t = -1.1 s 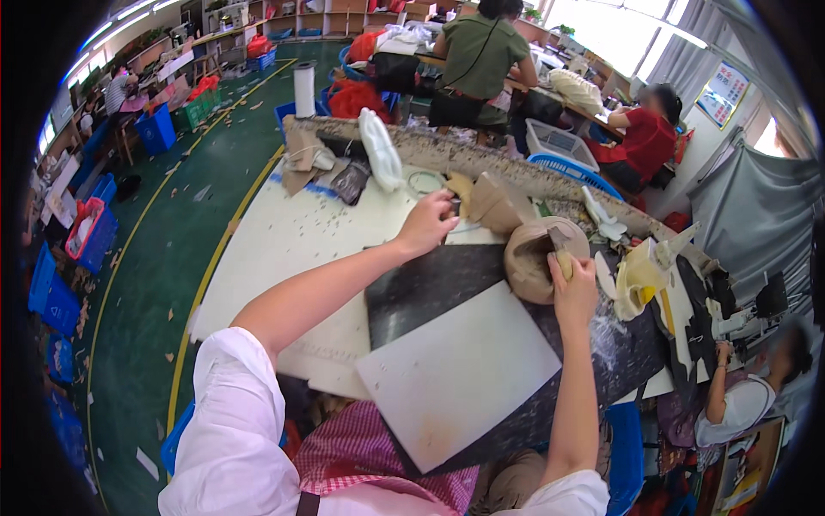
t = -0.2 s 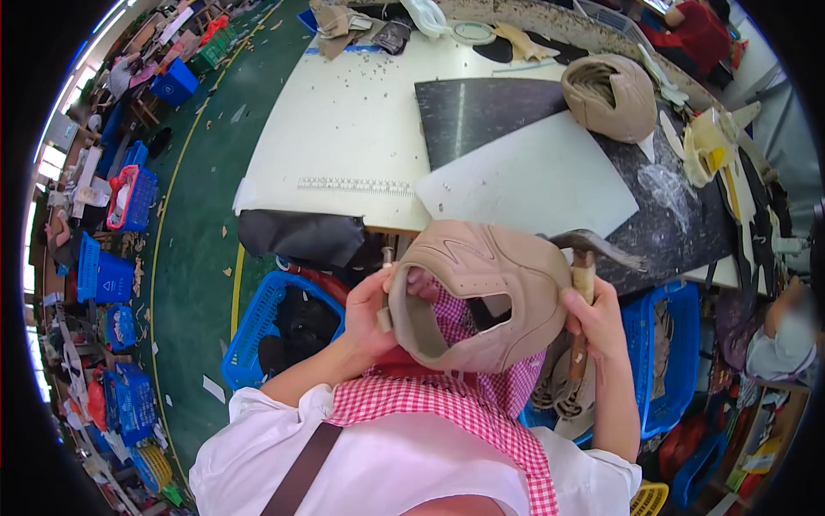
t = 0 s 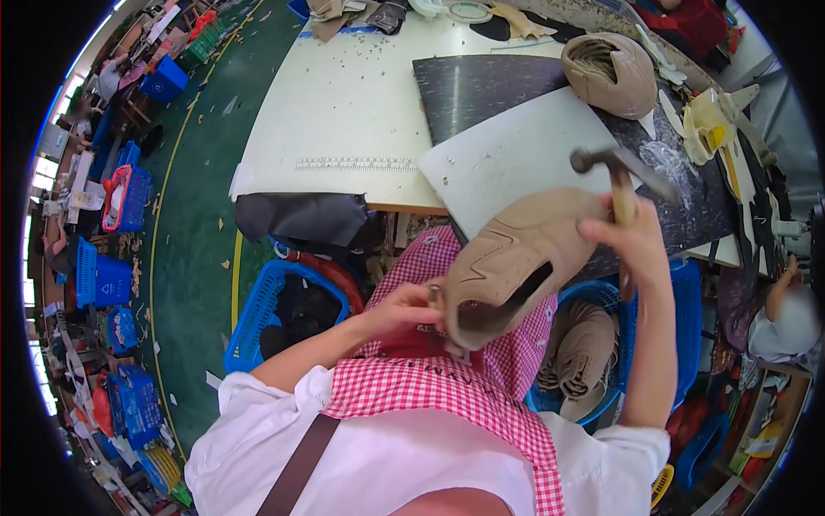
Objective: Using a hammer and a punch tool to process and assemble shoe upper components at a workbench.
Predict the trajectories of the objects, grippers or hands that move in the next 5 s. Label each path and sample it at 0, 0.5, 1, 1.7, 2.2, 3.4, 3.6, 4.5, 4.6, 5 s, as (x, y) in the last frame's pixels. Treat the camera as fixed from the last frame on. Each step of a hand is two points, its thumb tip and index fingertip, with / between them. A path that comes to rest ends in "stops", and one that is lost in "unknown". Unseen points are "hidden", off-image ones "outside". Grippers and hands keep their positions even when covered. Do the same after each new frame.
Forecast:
claw hammer with wooden handle: (623, 200) (576, 166) (617, 177) (737, 370) (739, 352) (645, 262) (616, 232) (698, 229) (736, 370) (650, 295)
metal hole punch: (436, 304) (499, 235) (510, 248) (527, 251) (528, 244) (509, 200) (499, 193) (529, 265) (531, 277) (519, 233)
tan shoe upper: (522, 262) (524, 240) (530, 240) (530, 240) (530, 240) (530, 240) (520, 243) (508, 230) stops
left hand: (436, 315)/(434, 323) (498, 236)/(501, 235) (506, 263)/(509, 253) (511, 261)/(513, 251) (518, 250)/(518, 237) (518, 218)/(514, 212) (506, 186)/(510, 197) (520, 277)/(519, 269) (519, 281)/(516, 271) (521, 248)/(520, 243)
right hand: (579, 231)/(589, 206) (559, 200)/(573, 186) (608, 188)/(621, 175) (655, 326)/(671, 291) (677, 345)/(668, 311) (612, 266)/(618, 260) (584, 244)/(601, 240) (657, 249)/(663, 237) (646, 300)/(656, 280) (651, 312)/(648, 304)

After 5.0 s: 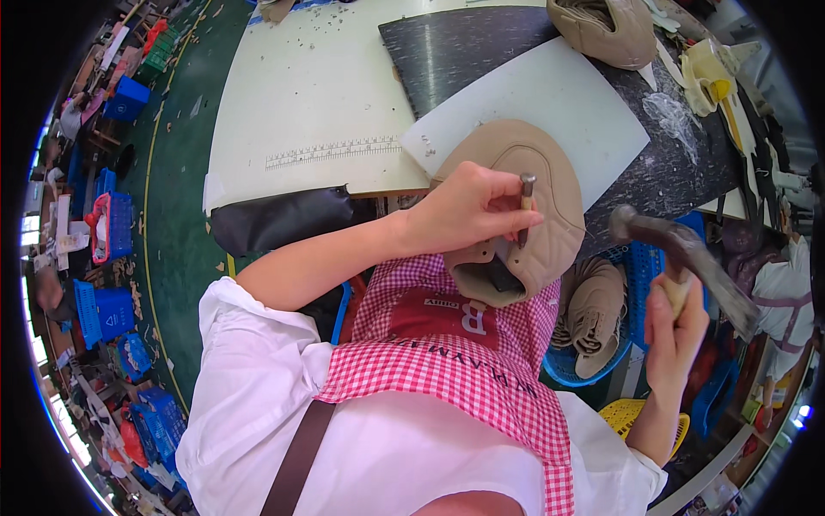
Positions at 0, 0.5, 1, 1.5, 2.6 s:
claw hammer with wooden handle: (674, 281) (680, 279) (690, 276) (700, 271) (672, 173)
metal hole punch: (526, 206) (525, 198) (526, 187) (531, 175) hidden
tan shoe upper: (512, 210) (512, 210) (512, 210) (512, 210) (605, 28)
left hand: (530, 224)/(528, 217) (532, 208)/(531, 205) (538, 204)/(523, 203) (541, 184)/(538, 185) (581, 19)/(575, 19)
right hand: (672, 291)/(667, 280) (659, 293)/(661, 278) (668, 286)/(674, 269) (677, 286)/(684, 268) (637, 25)/(661, 30)

